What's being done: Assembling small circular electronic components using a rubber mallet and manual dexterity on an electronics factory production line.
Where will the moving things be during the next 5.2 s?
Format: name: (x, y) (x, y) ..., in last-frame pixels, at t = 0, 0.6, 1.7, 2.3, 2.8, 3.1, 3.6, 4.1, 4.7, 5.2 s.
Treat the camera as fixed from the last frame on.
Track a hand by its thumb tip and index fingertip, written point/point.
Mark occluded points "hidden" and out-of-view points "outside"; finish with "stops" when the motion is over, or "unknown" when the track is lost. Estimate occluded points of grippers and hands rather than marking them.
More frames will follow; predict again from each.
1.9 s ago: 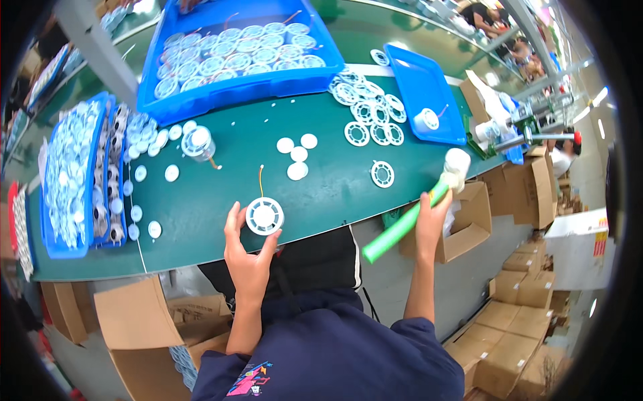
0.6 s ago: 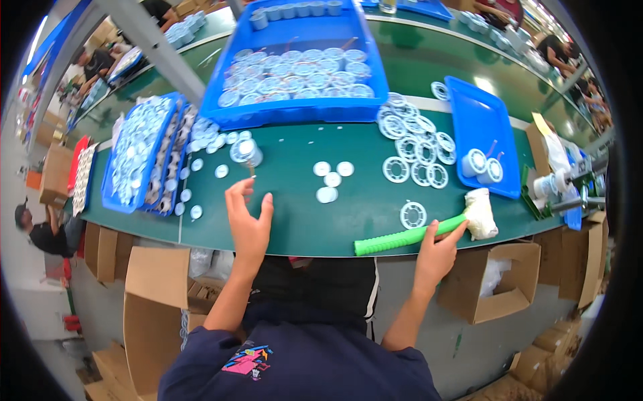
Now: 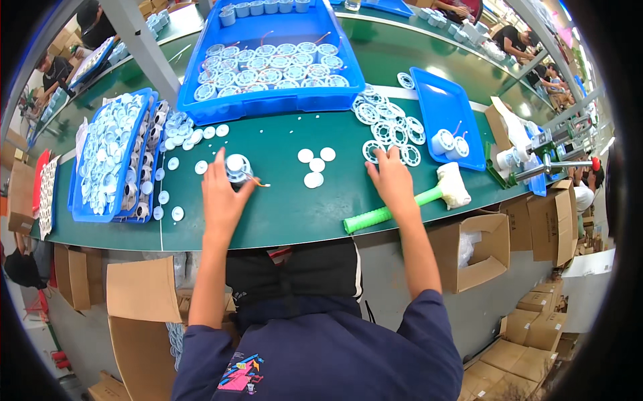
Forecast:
mallet with green handle and white wrapped head: (422, 198) (422, 198) (422, 198) (422, 198) (422, 198) (422, 198) (437, 212) (351, 209) (326, 166) (331, 243)
pale blue cylindrical motor housing with wire: (237, 169) (247, 203) (276, 211) (272, 212) (273, 211) (271, 211) (275, 211) (275, 211) (271, 212) (269, 210)
white slotted plastic ring: (374, 151) (359, 176) (277, 211) stops
left hand: (250, 181)/(222, 148) (261, 218)/(235, 191) (290, 226)/(263, 205) (297, 223)/(258, 198) (291, 226)/(261, 201) (293, 222)/(258, 201) (295, 227)/(267, 202) (298, 225)/(270, 199) (296, 222)/(256, 195) (290, 220)/(252, 196)
right hand: (369, 164)/(378, 159) (363, 179)/(372, 161) (281, 230)/(276, 194) (285, 226)/(277, 191) (284, 228)/(276, 192) (317, 212)/(319, 184) (444, 191)/(466, 185) (338, 228)/(337, 205) (314, 180)/(306, 152) (325, 231)/(313, 218)

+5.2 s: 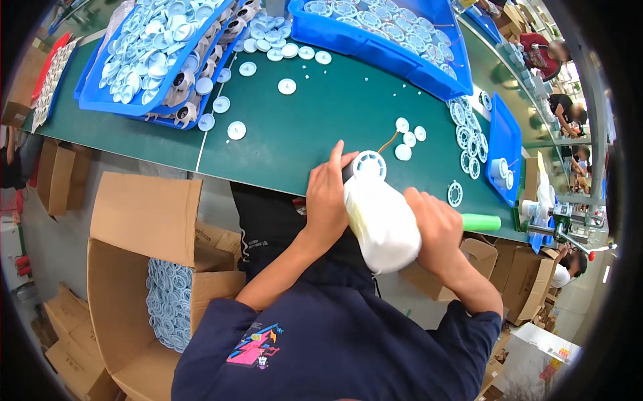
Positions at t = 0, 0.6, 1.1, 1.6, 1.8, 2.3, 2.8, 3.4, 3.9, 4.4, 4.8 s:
mallet with green handle and white wrapped head: (414, 223) (425, 196) (467, 221) (464, 213) stops
pale blue cylindrical motor housing with wire: (368, 167) (371, 171) (426, 167) (506, 148) (497, 150) (503, 154) stops
pale blue cylindrical motor housing with wire: hidden hidden hidden hidden hidden hidden hidden hidden (371, 143) (369, 141) (362, 158)
white slotted plastic ring: (370, 166) (363, 170) (402, 161) hidden hidden hidden hidden hidden hidden hidden hidden
left hand: (365, 182)/(342, 143) (359, 188)/(345, 145) (404, 181)/(406, 139) (493, 156)/(503, 137) (486, 155)/(495, 143) (464, 60)/(460, 52) (407, 51)/(422, 41) (417, 32)/(431, 27) (365, 124)/(385, 123) (359, 167)/(350, 127) (358, 179)/(351, 130)
right hand: (405, 208)/(404, 192) (412, 205)/(417, 195) (470, 215)/(492, 223) (455, 211)/(483, 219) (456, 212)/(484, 218) (459, 212)/(485, 217) (460, 211)/(484, 215) (459, 207)/(482, 212) (467, 204)/(488, 207) (394, 160)/(400, 150) (409, 170)/(416, 157)

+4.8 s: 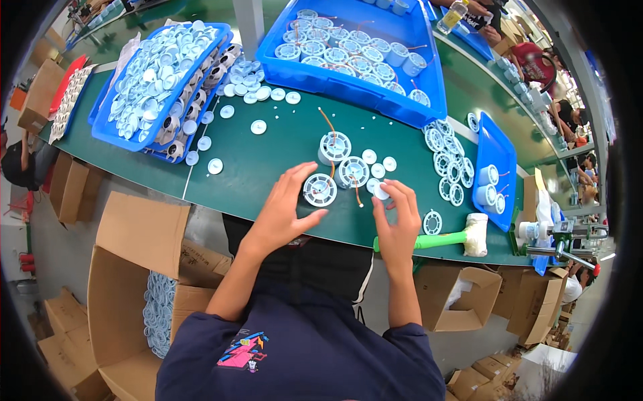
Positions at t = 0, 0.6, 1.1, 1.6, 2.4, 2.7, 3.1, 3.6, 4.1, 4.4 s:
pale blue cylindrical motor housing with wire: (320, 190) (321, 191) (290, 180) stops
pale blue cylindrical motor housing with wire: (352, 172) (352, 172) (352, 172) (352, 172) (356, 183) stops
small white round cap: (382, 191) (325, 194) (284, 177) stops
small white round cap: (373, 185) (373, 185) (373, 185) (376, 203) (365, 174) (361, 181) stops
small white round cap: (389, 163) (389, 163) (389, 163) (389, 163) (389, 163) (389, 163) (389, 163) (394, 164) (382, 140) (336, 148)
left hand: (324, 210)/(314, 164) (307, 191)/(306, 184) (304, 218)/(272, 174) (285, 216)/(266, 183) (340, 192)/(342, 182) (341, 184)/(339, 178) (333, 213)/(321, 191) (336, 129)/(316, 131) (324, 125)/(318, 128) (311, 122)/(303, 123)
right hand: (376, 200)/(381, 186) (322, 210)/(329, 197) (378, 207)/(379, 193) (383, 197)/(384, 191) (361, 185)/(367, 175) (358, 192)/(364, 184) (391, 178)/(392, 165) (395, 163)/(394, 157) (375, 149)/(381, 136) (351, 141)/(353, 134)

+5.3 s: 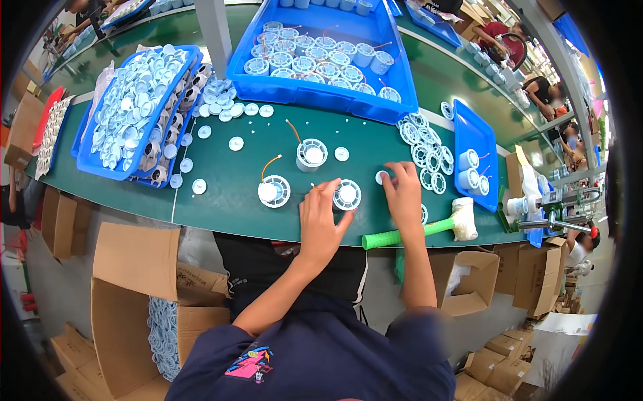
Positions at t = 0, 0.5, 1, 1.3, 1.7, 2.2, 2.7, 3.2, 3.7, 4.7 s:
white slotted plastic ring: hidden hidden hidden hidden hidden (419, 149) (381, 202) (381, 199) (347, 199) (352, 201)
left hand: (352, 210)/(334, 180) (308, 236)/(295, 212) (310, 214)/(296, 187) (321, 180)/(292, 150) (320, 170)/(296, 139) (333, 240)/(314, 206) (349, 216)/(334, 184) (352, 216)/(335, 184) (346, 215)/(336, 185) (360, 216)/(340, 186)
right hand: (382, 177)/(385, 169) (383, 180)/(390, 165) (320, 160)/(324, 152) (364, 149)/(366, 141) (404, 175)/(406, 167) (408, 154)/(413, 147) (376, 217)/(381, 211) (373, 210)/(383, 187) (344, 215)/(352, 182) (442, 210)/(476, 213)

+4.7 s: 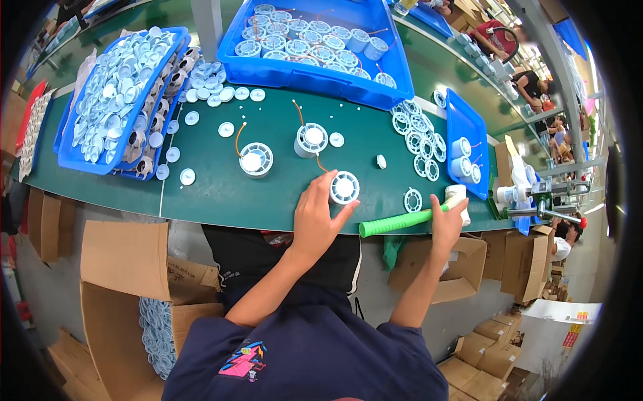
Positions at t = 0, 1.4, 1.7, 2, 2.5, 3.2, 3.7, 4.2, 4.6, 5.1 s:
mallet with green handle and white wrapped head: (424, 216) (398, 175) (396, 214) (391, 242) (406, 216) (414, 212) stops
pale blue cylindrical motor housing with wire: (344, 187) (343, 192) (331, 194) (341, 190) (342, 191) (336, 185) (455, 183) (480, 180) stops
pale blue cylindrical motor housing with wire: (310, 140) (310, 140) (310, 140) (310, 140) (310, 140) (310, 140) (310, 140) (310, 140) (323, 185) (323, 194)
small white round cap: (314, 136) (314, 136) (314, 136) (314, 136) (314, 136) (314, 136) (314, 136) (314, 136) (325, 182) (325, 196)
left hand: (353, 203)/(332, 172) (348, 206)/(322, 159) (341, 207)/(322, 161) (344, 207)/(323, 161) (341, 210)/(328, 165) (340, 205)/(318, 165) (338, 206)/(322, 164) (327, 158)/(294, 122) (330, 198)/(316, 167) (331, 210)/(317, 177)
right hand: (432, 195)/(466, 197) (390, 177)/(391, 156) (396, 208)/(385, 181) (386, 233)/(386, 210) (397, 220)/(403, 212) (419, 207)/(442, 203) (449, 189)/(471, 176) (476, 184)/(490, 181) (383, 172)/(386, 159) (404, 151)/(411, 148)

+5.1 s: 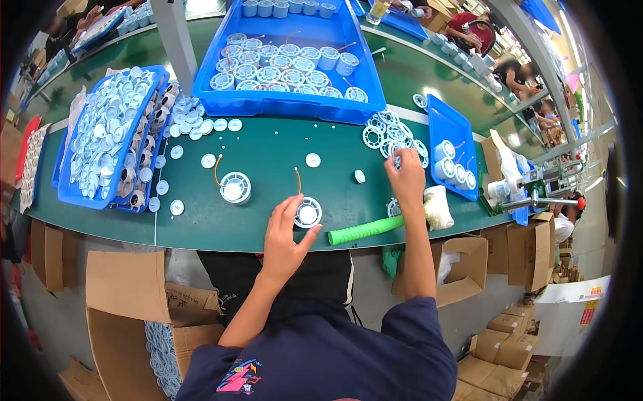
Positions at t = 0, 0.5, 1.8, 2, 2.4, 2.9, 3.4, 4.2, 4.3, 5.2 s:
mallet with green handle and white wrapped head: (396, 223) (396, 223) (396, 223) (396, 223) (403, 221) (437, 231) (381, 217) (355, 196) (364, 179) (410, 221)
white slotted plastic ring: (400, 162) (340, 199) (308, 209) stops
left hand: (317, 227)/(300, 196) (316, 224)/(300, 194) (313, 228)/(293, 187) (314, 228)/(293, 188) (323, 227)/(302, 194) (320, 226)/(299, 195) (321, 224)/(298, 191) (322, 223)/(285, 183) (320, 222)/(291, 187) (255, 222)/(222, 200)
right hand: (388, 161)/(395, 158) (343, 213)/(345, 196) (313, 228)/(311, 193) (312, 228)/(312, 193) (402, 212)/(428, 206) (432, 226)/(443, 207) (377, 233)/(379, 219) (361, 203)/(360, 180) (370, 199)/(372, 179) (307, 226)/(329, 185)

